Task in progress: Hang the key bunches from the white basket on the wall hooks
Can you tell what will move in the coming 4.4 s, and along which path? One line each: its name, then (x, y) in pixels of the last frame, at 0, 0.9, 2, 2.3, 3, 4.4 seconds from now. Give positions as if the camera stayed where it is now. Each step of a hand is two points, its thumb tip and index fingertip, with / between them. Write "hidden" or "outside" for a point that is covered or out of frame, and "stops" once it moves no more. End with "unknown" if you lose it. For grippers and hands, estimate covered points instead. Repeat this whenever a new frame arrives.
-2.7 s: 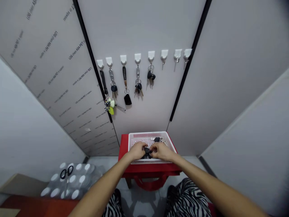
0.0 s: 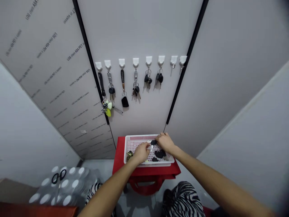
black-headed keys on ring: (154, 143) (162, 116) (170, 76) stops
black keys with round fob: (160, 154) (160, 154) (160, 154) (159, 154) (160, 155) (179, 77)
left hand: (147, 150)/(150, 146) (158, 119)/(159, 114) (149, 128)/(151, 124) (151, 153)/(154, 150) (153, 153)/(155, 147) (161, 110)/(160, 105)
right hand: (158, 141)/(157, 142) (164, 110)/(163, 112) (166, 126)/(163, 126) (163, 153)/(160, 153) (160, 147)/(160, 150) (174, 98)/(172, 100)

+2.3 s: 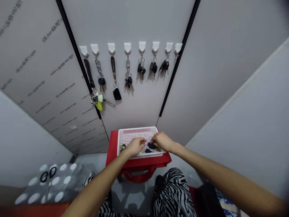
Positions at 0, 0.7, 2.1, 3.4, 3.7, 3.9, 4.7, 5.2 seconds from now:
key bunch with neon yellow tag and lanyard: (97, 98) (97, 98) (97, 98) (92, 93) (88, 91) (58, 68) (127, 136) (130, 137)
black keys on metal clip: (101, 78) (101, 78) (101, 78) (97, 74) (81, 58) (81, 45) (134, 110) (138, 135)
black fob with leather strap: (116, 83) (116, 83) (116, 83) (112, 81) (118, 69) (124, 65) (145, 129) (148, 141)
black keys with round fob: (152, 145) (153, 147) (173, 67) stops
left hand: (144, 145)/(147, 142) (146, 145)/(148, 139) (155, 102)/(154, 96) (99, 81)/(90, 77) (81, 58)/(83, 62) (80, 45)/(78, 50) (135, 110)/(137, 115) (131, 81)/(123, 76)
right hand: (155, 144)/(153, 144) (153, 139)/(152, 142) (167, 89)/(165, 91) (108, 68)/(109, 72) (106, 49)/(108, 57) (109, 49)/(112, 57) (134, 118)/(135, 122) (150, 65)/(157, 58)

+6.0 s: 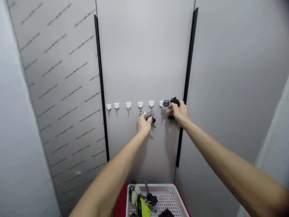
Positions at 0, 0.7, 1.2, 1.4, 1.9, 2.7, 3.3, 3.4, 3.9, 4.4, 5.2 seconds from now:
key bunch on silver clasp: (145, 116) (151, 104) (155, 159) hidden hidden hidden hidden hidden hidden hidden (150, 199)
black-headed keys on ring: (153, 120) (153, 110) (156, 169) hidden hidden hidden hidden hidden hidden hidden hidden
black-headed keys on ring: (172, 103) (173, 109) (166, 169) hidden hidden hidden hidden hidden hidden hidden hidden
black-headed keys on ring: (172, 118) (172, 113) (164, 173) hidden hidden hidden hidden hidden hidden hidden hidden
black keys with round fob: (179, 118) (179, 118) (179, 118) (179, 118) (179, 118) (182, 114) (166, 200) (167, 199) hidden hidden hidden
left hand: (150, 117)/(148, 117) (151, 104)/(148, 105) (153, 160)/(154, 159) (152, 199)/(152, 189) (147, 197)/(148, 188) outside/(146, 209) (143, 202)/(145, 198) (144, 181)/(144, 188) (139, 140)/(144, 162) (142, 168)/(142, 184) (146, 200)/(146, 189)
right hand: (170, 103)/(168, 103) (173, 110)/(174, 113) (171, 175)/(167, 177) (172, 176)/(166, 172) (178, 117)/(181, 115) (183, 106)/(185, 109) (165, 191)/(171, 197) (162, 179)/(167, 189) unknown

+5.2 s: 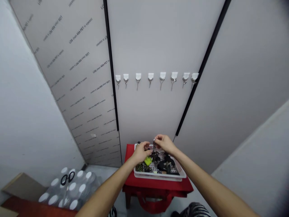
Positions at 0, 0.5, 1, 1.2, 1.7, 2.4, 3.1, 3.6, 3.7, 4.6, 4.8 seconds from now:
black keys on metal clip: hidden hidden hidden hidden hidden (151, 151) (155, 150) (149, 143) (149, 143) (149, 143) (143, 127)
key bunch on silver clasp: (154, 151) (139, 129) (122, 97) (120, 96) (119, 99) stops
left hand: (151, 151)/(151, 146) (139, 120)/(141, 122) (120, 87)/(122, 90) (117, 85)/(119, 88) (116, 95)/(117, 93) (141, 153)/(145, 150) (143, 154)/(147, 151) (151, 146)/(152, 143) (149, 144)/(151, 143) (146, 137)/(148, 137) (142, 126)/(143, 122)
right hand: (155, 141)/(155, 142) (139, 116)/(142, 116) (121, 86)/(122, 84) (118, 84)/(119, 84) (123, 93)/(121, 91) (154, 154)/(151, 152) (158, 149)/(157, 150) (152, 138)/(152, 138) (152, 138)/(152, 137) (148, 136)/(149, 137) (142, 120)/(141, 119)

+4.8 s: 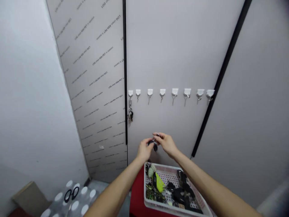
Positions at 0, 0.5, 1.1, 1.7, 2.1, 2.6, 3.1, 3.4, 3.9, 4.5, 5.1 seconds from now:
key bunch with neon yellow tag and lanyard: (157, 180) (157, 180) (157, 180) (153, 178) (150, 172) (153, 163) (162, 149) (169, 153) (164, 164) (165, 180) (151, 126)
black keys on metal clip: (154, 144) (136, 105) (140, 109) (137, 110) stops
left hand: (153, 143)/(154, 139) (135, 105)/(136, 103) (136, 115)/(137, 116) (148, 171)/(151, 165) (152, 171)/(154, 165) (151, 159)/(150, 160) (158, 157)/(160, 156) (162, 172)/(161, 166) (150, 165)/(151, 164) (152, 166)/(149, 161) (139, 144)/(139, 140)
right hand: (154, 137)/(152, 136) (136, 101)/(138, 98) (140, 106)/(141, 105) (160, 178)/(157, 174) (157, 184)/(159, 173) (163, 171)/(161, 161) (173, 153)/(167, 148) (179, 155)/(172, 152) (177, 172)/(173, 169) (160, 157)/(156, 153) (151, 103)/(151, 103)

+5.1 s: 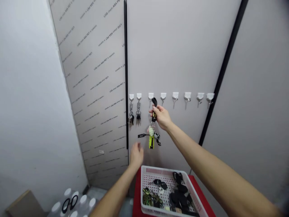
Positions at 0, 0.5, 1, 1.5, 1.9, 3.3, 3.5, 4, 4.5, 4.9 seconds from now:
black fob with leather strap: hidden hidden (176, 201) (178, 202) (175, 199) (169, 182) (163, 165) (162, 118) (161, 117) (160, 121)
left hand: (140, 148)/(140, 144) (150, 126)/(150, 120) (152, 166)/(154, 159) (157, 189)/(161, 187) (167, 204)/(168, 199) (166, 164)/(168, 161) (169, 150)/(167, 142) (164, 111)/(165, 107) (161, 127)/(162, 122) (159, 184)/(161, 179)
right hand: (153, 107)/(152, 107) (148, 110)/(148, 111) (160, 153)/(158, 151) (181, 206)/(172, 193) (181, 183)/(175, 178) (171, 169)/(169, 165) (169, 154)/(167, 153) (165, 107)/(164, 108) (166, 117)/(164, 118) (179, 182)/(175, 178)

